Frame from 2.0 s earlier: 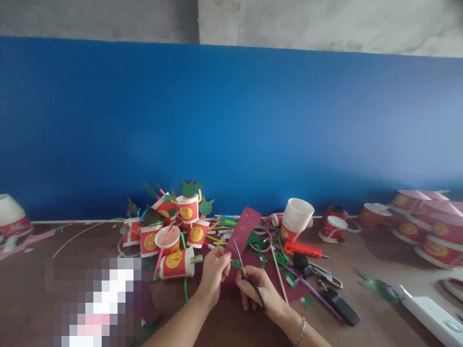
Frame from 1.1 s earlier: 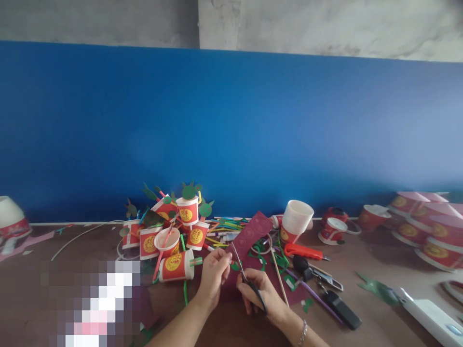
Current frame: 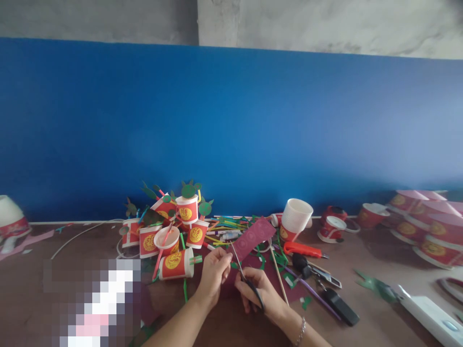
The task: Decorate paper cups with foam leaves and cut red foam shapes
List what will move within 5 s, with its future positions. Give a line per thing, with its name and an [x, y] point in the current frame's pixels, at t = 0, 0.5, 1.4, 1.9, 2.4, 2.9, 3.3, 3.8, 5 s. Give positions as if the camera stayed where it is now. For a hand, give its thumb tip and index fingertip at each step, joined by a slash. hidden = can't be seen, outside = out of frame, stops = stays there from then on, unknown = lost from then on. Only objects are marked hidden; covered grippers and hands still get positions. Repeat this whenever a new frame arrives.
black-handled scissors: [244, 277] [244, 277] [245, 277] [245, 278] [248, 279] [261, 266] [269, 256] [262, 260] [245, 275]
dark red patterned foam strip: [252, 239] [252, 241] [258, 246] [261, 253] [264, 261] [256, 247] [256, 247] [220, 249] [214, 257]
left hand: [231, 253]/[225, 264] [233, 255]/[226, 265] [235, 259]/[227, 264] [234, 261]/[227, 264] [235, 260]/[228, 264] [238, 266]/[231, 268] [239, 276]/[243, 272] [238, 255]/[237, 274] [236, 254]/[240, 268]
right hand: [233, 284]/[238, 289] [233, 284]/[239, 289] [234, 283]/[239, 289] [236, 284]/[241, 291] [237, 286]/[239, 290] [249, 264]/[258, 271] [257, 257]/[262, 257] [251, 259]/[249, 254] [234, 278]/[235, 281]

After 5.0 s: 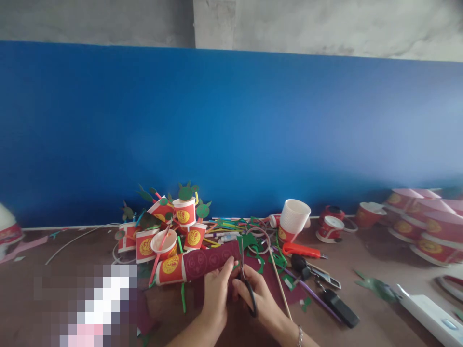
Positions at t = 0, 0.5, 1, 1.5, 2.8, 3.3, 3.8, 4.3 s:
dark red patterned foam strip: [212, 259] [214, 261] [214, 260] [213, 260] [212, 254] [212, 252] [213, 249] [214, 246]
left hand: [234, 256]/[238, 271] [235, 261]/[235, 281] [235, 260]/[236, 283] [236, 259]/[239, 283] [235, 257]/[230, 276] [234, 258]/[228, 276] unknown

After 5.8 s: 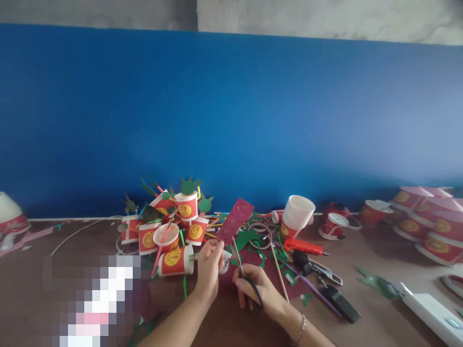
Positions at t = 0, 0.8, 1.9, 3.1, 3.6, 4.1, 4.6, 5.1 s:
dark red patterned foam strip: [234, 223] [248, 234] [250, 236] [254, 240] [257, 243] [259, 247] [259, 252] [260, 256]
left hand: [223, 241]/[220, 250] [233, 249]/[228, 258] [234, 250]/[227, 260] [237, 255]/[231, 260] [236, 256]/[233, 258] [235, 257]/[231, 260] stops

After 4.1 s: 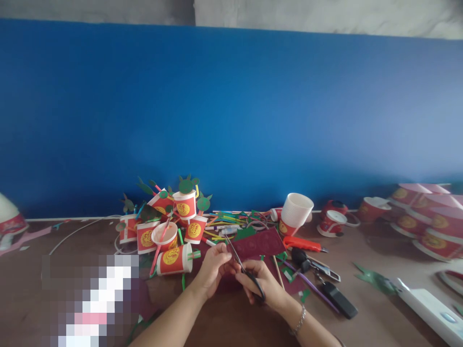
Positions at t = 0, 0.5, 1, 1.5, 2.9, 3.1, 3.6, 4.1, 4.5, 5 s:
black-handled scissors: [245, 271] [244, 269] [247, 270] [248, 267] [264, 254] [247, 267] [243, 273] [243, 270] stops
dark red patterned foam strip: [258, 245] [258, 249] [258, 253] [257, 250] [218, 234] [209, 232] [221, 238] [221, 243] [220, 244] [220, 247]
left hand: [234, 255]/[230, 258] [234, 255]/[227, 258] [233, 253]/[227, 257] [232, 252]/[226, 255] [225, 242]/[224, 250] [217, 239]/[219, 247] [228, 245]/[222, 261] [232, 250]/[229, 274] [231, 249]/[226, 275] [231, 253]/[226, 277]
right hand: [234, 275]/[238, 283] [234, 273]/[238, 283] [236, 273]/[241, 281] [237, 270]/[242, 278] [252, 250]/[252, 253] [236, 271]/[240, 276] [231, 279]/[237, 284] [230, 275]/[233, 279] stops

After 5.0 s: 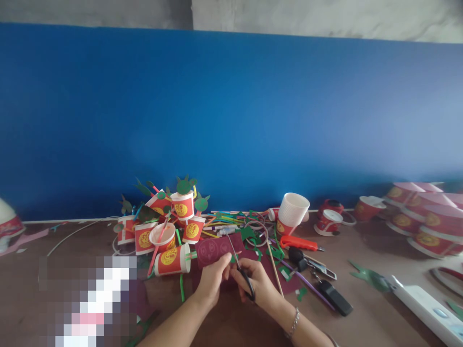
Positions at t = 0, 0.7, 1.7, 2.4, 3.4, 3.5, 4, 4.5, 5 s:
black-handled scissors: [240, 268] [243, 267] [240, 251] [250, 255] [241, 266] stops
dark red patterned foam strip: [218, 247] [210, 242] [200, 249] [200, 249] hidden hidden hidden hidden hidden
small dark red foam piece: hidden [229, 266] [233, 257] [238, 250] [227, 245] stops
left hand: [229, 252]/[223, 276] [225, 247]/[231, 260] [226, 252]/[225, 251] [232, 254]/[230, 252] [225, 246]/[224, 258] stops
right hand: [227, 272]/[232, 279] [233, 271]/[236, 275] [247, 264]/[237, 248] [241, 255]/[241, 245] [229, 270]/[228, 271] [229, 270]/[228, 272] [227, 271]/[232, 272] [227, 269]/[236, 274] [228, 269]/[236, 274]

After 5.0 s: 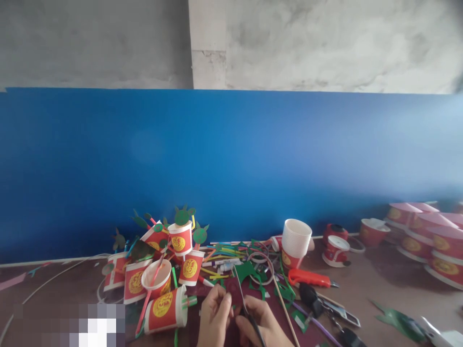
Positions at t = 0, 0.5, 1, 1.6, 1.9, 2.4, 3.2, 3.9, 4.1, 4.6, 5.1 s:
left hand: [232, 292]/[227, 308] [231, 295]/[228, 310] [231, 293]/[228, 307] [230, 289]/[227, 305] [228, 290]/[225, 305] [226, 287]/[223, 302] [222, 283]/[221, 296] [233, 291]/[233, 297] stops

